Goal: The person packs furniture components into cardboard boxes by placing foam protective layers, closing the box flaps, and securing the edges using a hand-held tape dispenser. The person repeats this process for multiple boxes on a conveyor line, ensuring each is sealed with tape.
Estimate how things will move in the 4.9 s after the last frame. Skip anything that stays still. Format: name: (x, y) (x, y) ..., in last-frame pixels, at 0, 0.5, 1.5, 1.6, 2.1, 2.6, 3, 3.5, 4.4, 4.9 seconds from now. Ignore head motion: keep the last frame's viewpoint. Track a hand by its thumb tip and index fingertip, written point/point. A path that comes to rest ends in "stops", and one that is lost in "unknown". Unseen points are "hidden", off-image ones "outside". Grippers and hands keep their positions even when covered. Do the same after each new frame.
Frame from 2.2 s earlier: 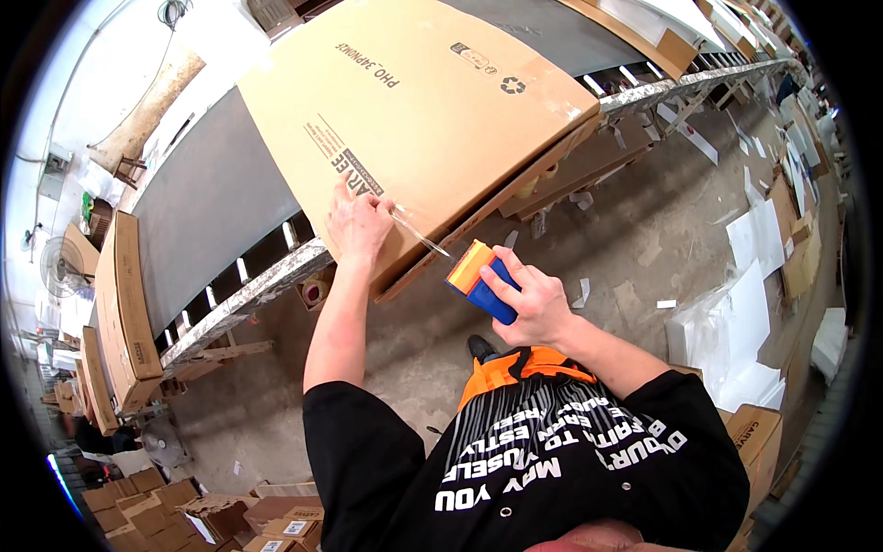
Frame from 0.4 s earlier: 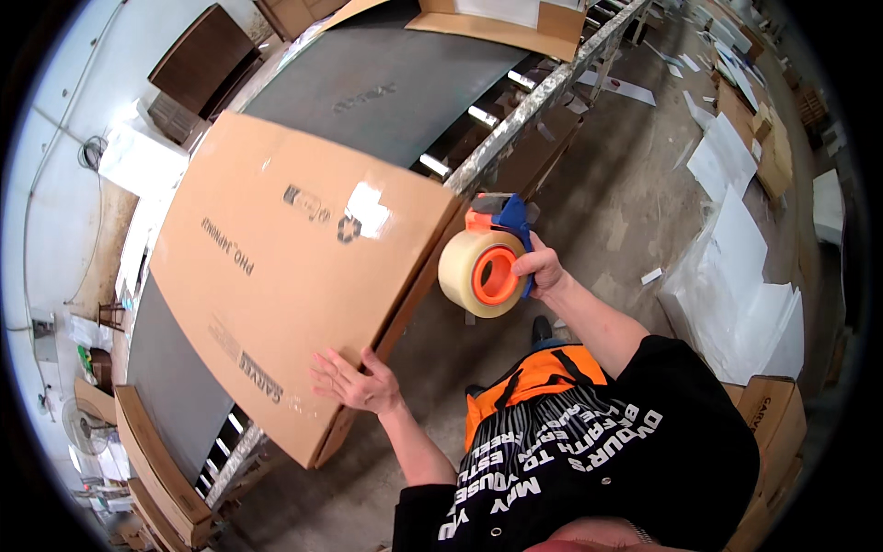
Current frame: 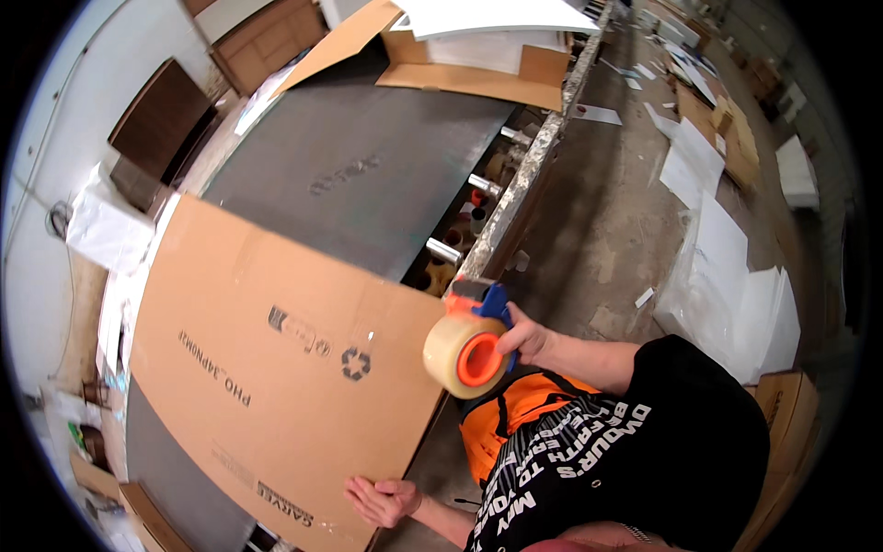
blue and orange tape dispenser: (469, 345) (483, 316) (666, 96) (651, 80) (574, 24) (578, 14) stops
large flat cardboard box: (283, 379) (244, 320) (424, 11) stops
white foam sheet: (490, 12) (490, 12) (495, 15) (495, 16) (487, 10) (475, 8) outside outside (408, 0) (385, 3)
white foam sheet: hidden hidden (573, 23) (573, 23) (573, 23) (573, 23) (573, 23) (476, 12) (477, 41) (480, 41)
left hand: (371, 484)/(354, 480) (258, 401)/(256, 400) (553, 50)/(551, 64) (551, 55)/(552, 65) (557, 61)/(539, 71) (554, 58)/(527, 64) (568, 79)/(539, 77) (604, 167)/(572, 180) (585, 157)/(563, 152) (560, 162)/(535, 168)
right hand: (501, 353)/(461, 307) (487, 332)/(444, 276) (667, 116)/(658, 109) (653, 95)/(644, 92) (574, 31)/(575, 35) (562, 38)/(557, 52) (533, 18)/(530, 28) (497, 23)/(496, 32) (517, 56)/(531, 57) (517, 60)/(517, 50)

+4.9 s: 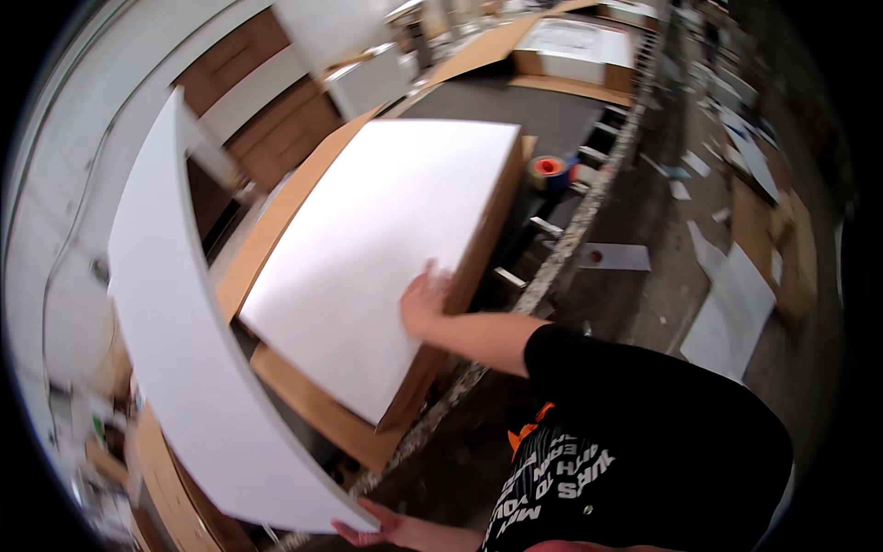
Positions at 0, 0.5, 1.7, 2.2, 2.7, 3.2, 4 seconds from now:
blue and orange tape dispenser: (550, 171) (550, 171) (550, 171) (550, 171) (550, 171) (550, 171) (532, 199)
white foam sheet: (186, 345) (333, 109) (592, 30) (562, 15) (576, 36) (569, 48) (567, 48)
white foam sheet: (386, 255) (296, 268) stops
left hand: (332, 524)/(324, 511) (409, 366)/(407, 340) (632, 156)/(617, 147) (609, 245)/(602, 251) (611, 231)/(604, 237) (613, 245)/(606, 251) (634, 425)/(624, 434)
right hand: (420, 300)/(429, 276) (557, 301)/(533, 271) (652, 55)/(649, 51) (596, 28)/(602, 31) (611, 60)/(615, 61) (602, 83)/(613, 83) (544, 221)/(527, 201)

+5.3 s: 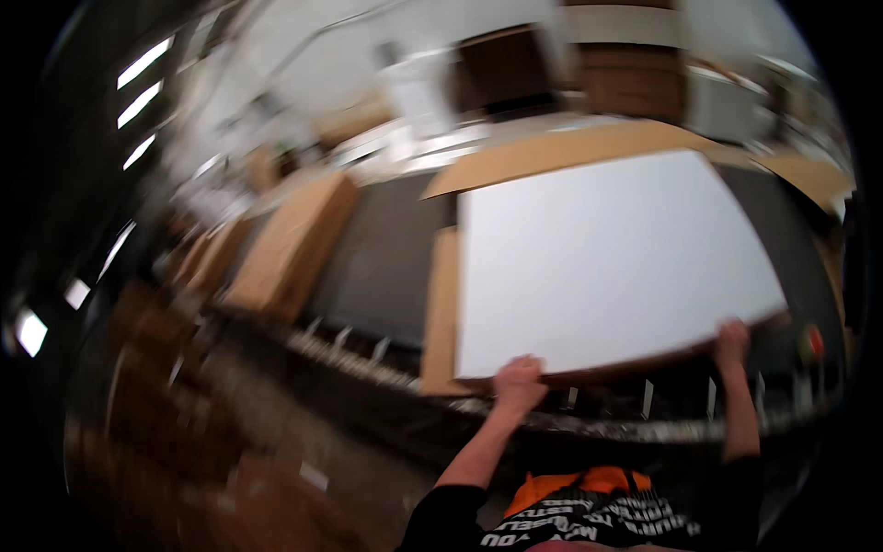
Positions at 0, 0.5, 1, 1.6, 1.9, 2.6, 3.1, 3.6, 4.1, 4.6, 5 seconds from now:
large flat cardboard box: (600, 276) (594, 288) (610, 294) (588, 312) (586, 311) (571, 300) (575, 293) (586, 275) (569, 294) (554, 314) (557, 321)
white foam sheet: (607, 262) (607, 262) (607, 262) (596, 296) (592, 298) (570, 316) (582, 303) (582, 303) (582, 303) hidden hidden
left hand: (534, 381)/(531, 374) (448, 393)/(448, 392) (441, 402)/(442, 389) (405, 406)/(414, 380) (461, 399)/(447, 363) (487, 417)/(465, 382) (511, 389)/(505, 344) (522, 372)/(523, 334) (491, 403)/(510, 372) (478, 430)/(517, 363) (474, 421)/(499, 373)
right hand: (717, 337)/(718, 335) (643, 414)/(646, 420) (638, 437)/(646, 414) (656, 399)/(689, 365) (658, 401)/(691, 365) (733, 203)/(748, 212) (652, 156)/(654, 154) (678, 271)/(683, 267) (588, 413)/(613, 382) (568, 427)/(589, 410) (597, 447)/(615, 430)

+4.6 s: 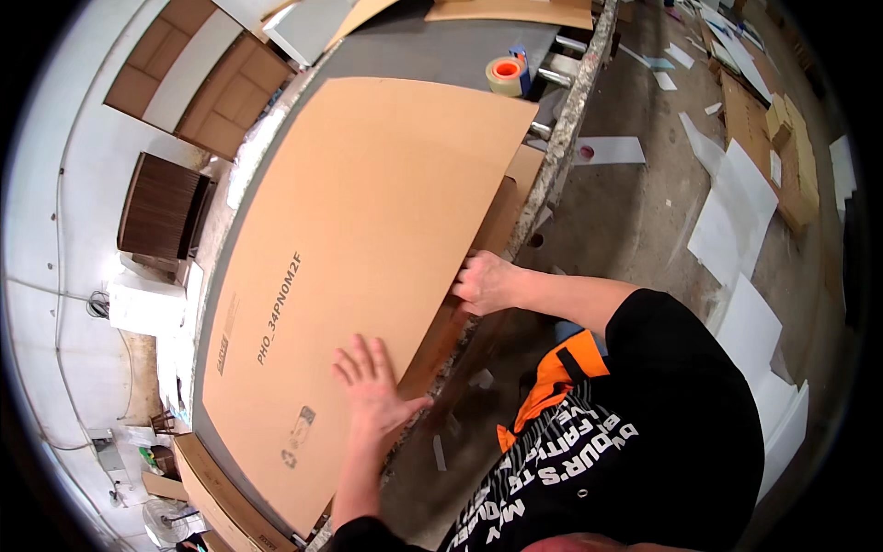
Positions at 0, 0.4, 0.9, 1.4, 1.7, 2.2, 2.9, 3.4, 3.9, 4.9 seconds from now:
blue and orange tape dispenser: (508, 73) (508, 73) (508, 73) (525, 118) (514, 182) (531, 316) (480, 359) (416, 359) (400, 347) (395, 335)
large flat cardboard box: (362, 276) (371, 269) (383, 221) (369, 250) (351, 305) (352, 327) (329, 363) (312, 361) stops
left hand: (425, 401)/(372, 340) (417, 400)/(376, 359) (451, 349)/(417, 296) (446, 371)/(418, 313) (447, 357)/(422, 303) (444, 357)/(415, 306) (414, 354)/(402, 323) (378, 352)/(403, 335) (394, 333)/(399, 325) (383, 334)/(380, 331)
right hand: (464, 316)/(457, 289) (491, 299)/(481, 275) (461, 269)/(466, 270) (530, 117)/(533, 104) (529, 178)/(501, 132) (538, 310)/(531, 296) (513, 357)/(468, 326) (446, 371)/(401, 319) (434, 357)/(384, 329) (413, 336)/(363, 310)

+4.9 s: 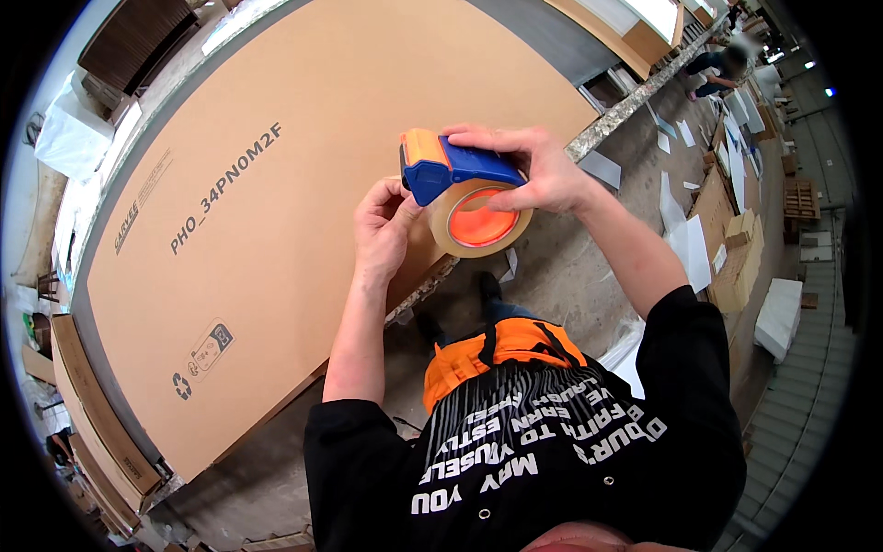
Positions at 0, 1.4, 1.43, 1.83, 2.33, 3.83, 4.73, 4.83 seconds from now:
blue and orange tape dispenser: (466, 193) (470, 192) (468, 195) (504, 249) (517, 267) (489, 239) (519, 248) (509, 244)
large flat cardboard box: (310, 200) (308, 194) (307, 195) (310, 200) (328, 203) (341, 193) (312, 203) (319, 201)
left hand: (421, 195)/(420, 190) (387, 193)/(401, 200) (390, 194)/(400, 200) (410, 208)/(410, 219) (371, 179)/(356, 163) (453, 245)/(422, 173) (460, 244)/(437, 168) (458, 244)/(443, 170)
right hand: (493, 202)/(454, 143) (499, 208)/(460, 164) (495, 211)/(458, 169) (519, 270)/(496, 237) (541, 257)/(502, 250) (508, 262)/(510, 247) (530, 259)/(524, 242) (509, 252)/(508, 237)

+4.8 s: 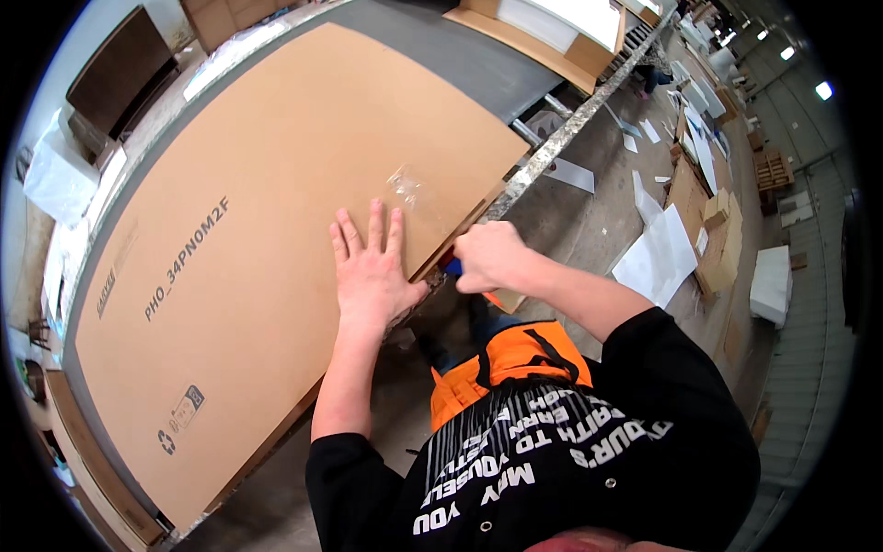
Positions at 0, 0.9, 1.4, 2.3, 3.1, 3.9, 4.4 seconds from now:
blue and orange tape dispenser: (472, 276) (504, 329) (262, 423) (337, 447) (164, 496) outside (223, 535)
large flat cardboard box: (276, 255) (257, 269) (194, 364) (208, 365) (161, 430) (165, 459) (157, 476)
left hand: (420, 282)/(394, 209) (362, 358)/(291, 298) (253, 453)/(222, 433) (251, 459)/(223, 442) (219, 492)/(198, 482) (224, 514)/(190, 491) (209, 526)/(193, 504)
right hand: (475, 283)/(473, 267) (521, 335)/(508, 290) (271, 429)/(243, 370) (325, 446)/(325, 433) (170, 504)/(150, 480) outside/(239, 536) (227, 543)/(212, 518)

